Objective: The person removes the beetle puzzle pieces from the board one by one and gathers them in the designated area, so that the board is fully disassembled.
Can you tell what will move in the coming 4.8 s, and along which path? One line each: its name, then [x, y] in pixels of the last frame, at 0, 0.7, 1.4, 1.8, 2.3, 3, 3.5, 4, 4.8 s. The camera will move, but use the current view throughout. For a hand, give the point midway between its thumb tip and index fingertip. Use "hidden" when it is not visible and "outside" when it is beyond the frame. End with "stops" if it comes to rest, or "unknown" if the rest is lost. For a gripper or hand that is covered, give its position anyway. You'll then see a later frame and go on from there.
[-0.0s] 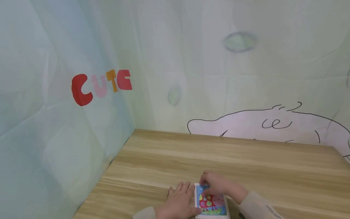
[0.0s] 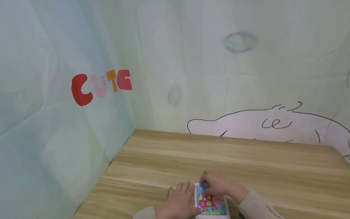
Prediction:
blue puzzle corner piece with yellow tab: [200, 190] [200, 190] [199, 189] [199, 188] [214, 169] [224, 157] [226, 158] stops
right hand: [194, 190] [194, 188] [192, 185] [192, 182] [208, 163] [219, 154] [221, 155] [222, 156] [221, 152]

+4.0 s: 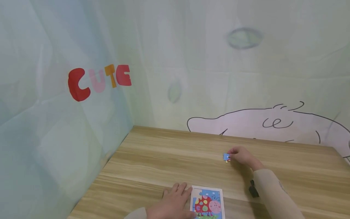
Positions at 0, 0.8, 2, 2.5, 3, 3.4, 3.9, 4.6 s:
right hand: [222, 155] [220, 151] [197, 180] [195, 191] [195, 195] [195, 195] [195, 195] [197, 192]

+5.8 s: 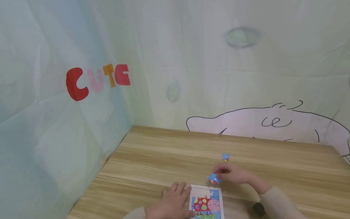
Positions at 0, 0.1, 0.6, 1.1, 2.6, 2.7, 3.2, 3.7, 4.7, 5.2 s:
blue puzzle piece with red edge: [214, 179] [218, 175] [233, 163] [241, 156] [243, 159] stops
right hand: [207, 174] [210, 171] [225, 160] [234, 154] [237, 156] [237, 156] [238, 155] [231, 152] [210, 180] [205, 192]

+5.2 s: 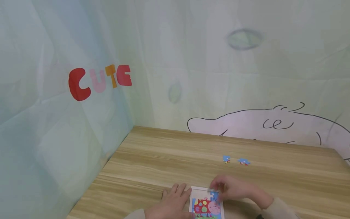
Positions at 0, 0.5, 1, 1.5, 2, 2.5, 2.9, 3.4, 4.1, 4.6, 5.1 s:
blue puzzle corner piece with pink tab: [215, 196] [215, 196] [216, 196] [215, 196] [215, 196] [215, 195] [214, 195] [223, 183] [249, 166] [261, 163] [264, 164]
right hand: [206, 193] [205, 197] [206, 199] [206, 198] [206, 197] [206, 196] [206, 193] [215, 178] [240, 163] [253, 160] [257, 161]

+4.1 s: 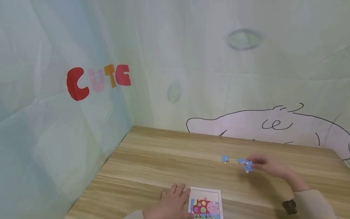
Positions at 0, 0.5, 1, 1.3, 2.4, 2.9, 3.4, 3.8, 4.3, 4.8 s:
blue puzzle corner piece with pink tab: [248, 167] [260, 164] [263, 165] stops
right hand: [239, 163] [252, 160] [256, 161] [255, 162] [250, 157] [230, 160] [212, 173] [199, 188] [190, 198] [189, 202]

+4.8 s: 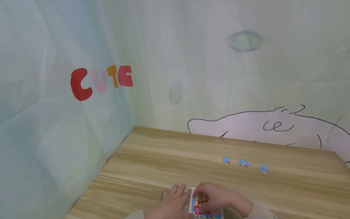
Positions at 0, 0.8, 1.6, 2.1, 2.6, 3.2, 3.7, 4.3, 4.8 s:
red, yellow and blue puzzle piece: [196, 205] [196, 205] [196, 204] [205, 189] [221, 179] [226, 177] stops
right hand: [190, 203] [190, 204] [189, 203] [199, 185] [214, 176] [220, 176] [221, 177] [221, 177] [215, 177]

